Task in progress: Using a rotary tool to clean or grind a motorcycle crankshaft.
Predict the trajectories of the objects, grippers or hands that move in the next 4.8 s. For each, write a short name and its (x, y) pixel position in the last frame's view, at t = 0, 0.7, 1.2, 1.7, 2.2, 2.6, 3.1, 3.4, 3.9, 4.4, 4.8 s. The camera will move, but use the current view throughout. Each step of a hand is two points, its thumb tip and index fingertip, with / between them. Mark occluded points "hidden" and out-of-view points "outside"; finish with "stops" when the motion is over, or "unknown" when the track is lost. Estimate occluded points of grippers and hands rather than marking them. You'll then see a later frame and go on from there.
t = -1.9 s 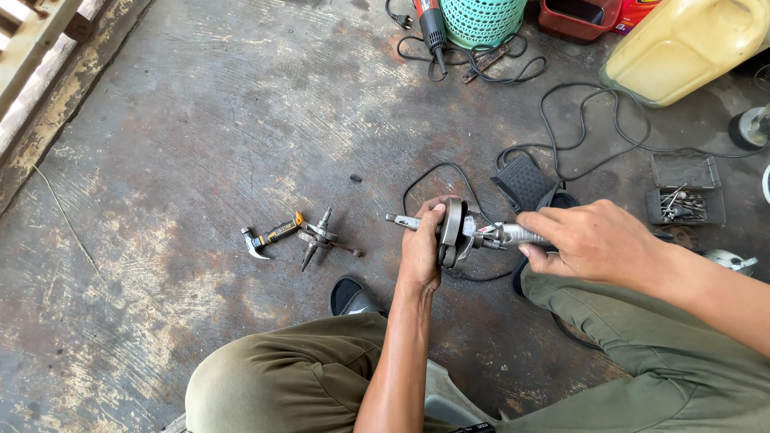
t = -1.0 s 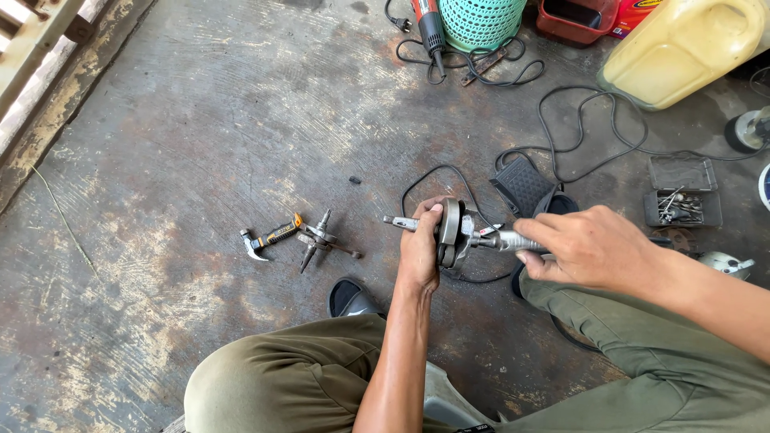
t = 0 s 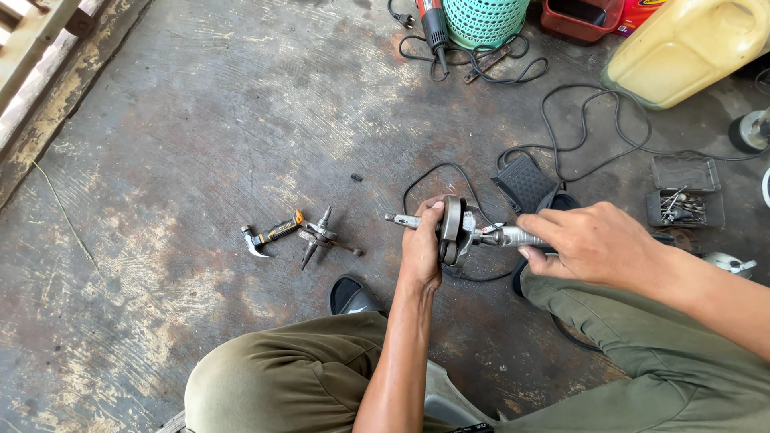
silver rotary tool handpiece: (522, 236) (529, 219) (526, 224) (523, 227) (521, 230) (522, 230) (522, 230) (524, 228) (522, 232) (520, 237) (524, 231)
left hand: (435, 208)/(451, 198) (432, 206)/(448, 198) (438, 200)/(454, 203) (439, 200)/(454, 204) (440, 199)/(455, 204) (439, 202)/(455, 205) (438, 201)/(455, 209) (439, 201)/(457, 205) (439, 201)/(457, 206) stops
right hand: (532, 245)/(526, 223) (538, 230)/(534, 203) (537, 234)/(524, 207) (532, 237)/(522, 207) (532, 240)/(519, 212) (532, 239)/(520, 213) (532, 239)/(520, 210) (534, 237)/(522, 209) (534, 241)/(518, 215) (531, 246)/(519, 217) (535, 239)/(521, 213)

